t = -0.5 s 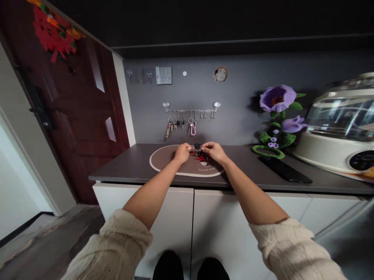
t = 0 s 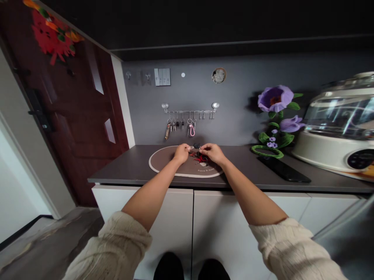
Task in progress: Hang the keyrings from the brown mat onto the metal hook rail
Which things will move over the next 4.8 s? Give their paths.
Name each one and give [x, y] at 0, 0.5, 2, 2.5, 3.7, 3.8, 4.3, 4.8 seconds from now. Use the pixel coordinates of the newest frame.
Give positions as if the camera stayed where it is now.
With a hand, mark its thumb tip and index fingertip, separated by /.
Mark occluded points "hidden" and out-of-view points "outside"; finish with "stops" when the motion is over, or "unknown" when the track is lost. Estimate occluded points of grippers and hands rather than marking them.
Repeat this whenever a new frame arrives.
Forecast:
keyring with dark brown fob: [197, 149] [197, 146] [200, 144] [205, 138] [205, 128] stops
left hand: [189, 148]/[192, 151] [190, 147]/[193, 148] [195, 147]/[198, 149] [194, 146]/[197, 148] [193, 140]/[195, 142] stops
right hand: [199, 151]/[201, 150] [202, 145]/[202, 147] [204, 132]/[204, 136] [205, 124]/[206, 127] [207, 115]/[206, 117] [207, 115]/[206, 117] [207, 116]/[206, 117] [207, 119]/[205, 117]

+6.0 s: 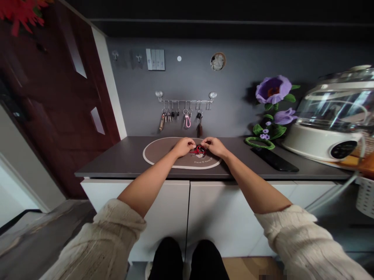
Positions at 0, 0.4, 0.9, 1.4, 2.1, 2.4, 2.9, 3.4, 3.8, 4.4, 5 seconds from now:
keyring with red strap: [198, 152] [199, 151] [200, 148] [203, 145] [200, 143] [198, 140] [195, 131] [195, 118] [197, 114] [198, 115] [197, 117]
left hand: [195, 146]/[196, 147] [196, 147]/[196, 148] [199, 145]/[199, 146] [202, 147]/[202, 146] [199, 137]/[198, 137] [195, 132]/[195, 133] [193, 129]/[192, 129] [191, 130]/[191, 131] [194, 132]/[193, 136] stops
right hand: [201, 143]/[202, 145] [200, 146]/[202, 148] [201, 140]/[203, 143] [204, 135]/[204, 138] [204, 135]/[203, 137] [202, 137]/[201, 138] [200, 124]/[199, 125] [196, 110]/[197, 112] [200, 106]/[198, 106] stops

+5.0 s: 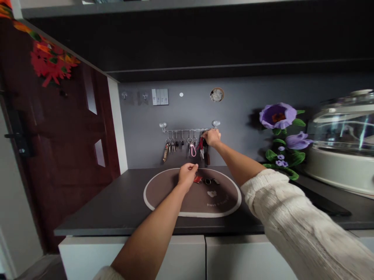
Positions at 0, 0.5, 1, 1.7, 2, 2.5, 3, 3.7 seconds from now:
left hand: [198, 164]/[197, 169] [199, 169]/[199, 170] [199, 176]/[200, 177] [200, 178]/[202, 178] [202, 178]/[203, 177] [205, 175]/[206, 176] [204, 170]/[203, 170] [207, 170]/[206, 169]
right hand: [204, 136]/[202, 137] [205, 145]/[204, 145] [208, 173]/[208, 175] [209, 181]/[209, 181] [208, 176]/[207, 177] [208, 171]/[204, 171] [207, 172]/[207, 172] [210, 169]/[210, 170]

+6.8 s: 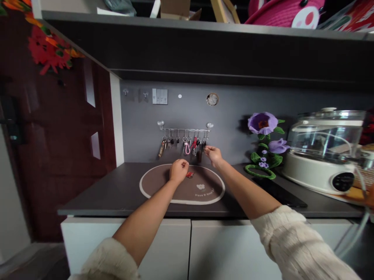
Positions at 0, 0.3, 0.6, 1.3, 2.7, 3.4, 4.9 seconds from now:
keyring with red tag: [190, 175] [190, 175] [190, 175] [190, 174] [193, 168] [205, 158] [208, 144]
left hand: [186, 163]/[188, 165] [185, 166]/[187, 166] [186, 170]/[188, 169] [190, 173]/[191, 173] [192, 164]/[191, 162] [192, 166]/[192, 168] [190, 165]/[189, 162]

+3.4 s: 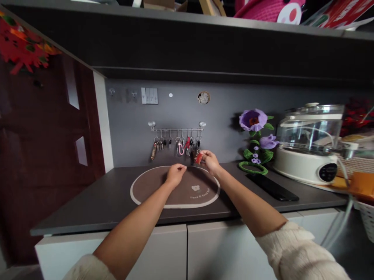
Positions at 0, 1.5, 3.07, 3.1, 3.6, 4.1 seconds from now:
keyring with dark brown fob: [192, 152] [192, 152] [192, 152] [192, 152] [193, 144] [197, 138]
keyring with black-headed key: [198, 144] [198, 144] [198, 144] [198, 144] [197, 142] [201, 136]
keyring with red tag: [200, 158] [201, 143] [201, 143] [201, 143] [200, 141] [205, 135]
key bunch with tan fob: [158, 146] [158, 146] [158, 143] [159, 143] [165, 142] [164, 133]
left hand: [186, 167]/[187, 169] [184, 165]/[183, 163] [164, 147]/[150, 141] [165, 146]/[151, 141] [172, 140]/[162, 140] [168, 131]/[163, 130]

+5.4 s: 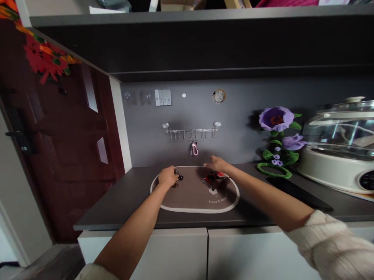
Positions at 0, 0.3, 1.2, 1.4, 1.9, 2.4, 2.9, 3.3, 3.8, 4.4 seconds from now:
keyring with pink loop: [195, 149] [194, 145] [187, 168] [192, 183] [192, 183] [192, 183] [192, 183] [192, 183] hidden hidden
key bunch with tan fob: [177, 177] [175, 179] [174, 180] [174, 180] [174, 180] [174, 180] [174, 180] [174, 180] [171, 181] [170, 180]
left hand: [178, 175]/[176, 173] [174, 170]/[170, 172] [174, 170]/[172, 175] [173, 166]/[171, 174] [176, 136]/[174, 154] [162, 158]/[165, 177] [169, 155]/[169, 161] [169, 166]/[170, 167] [172, 172]/[171, 175] [169, 170]/[171, 171]

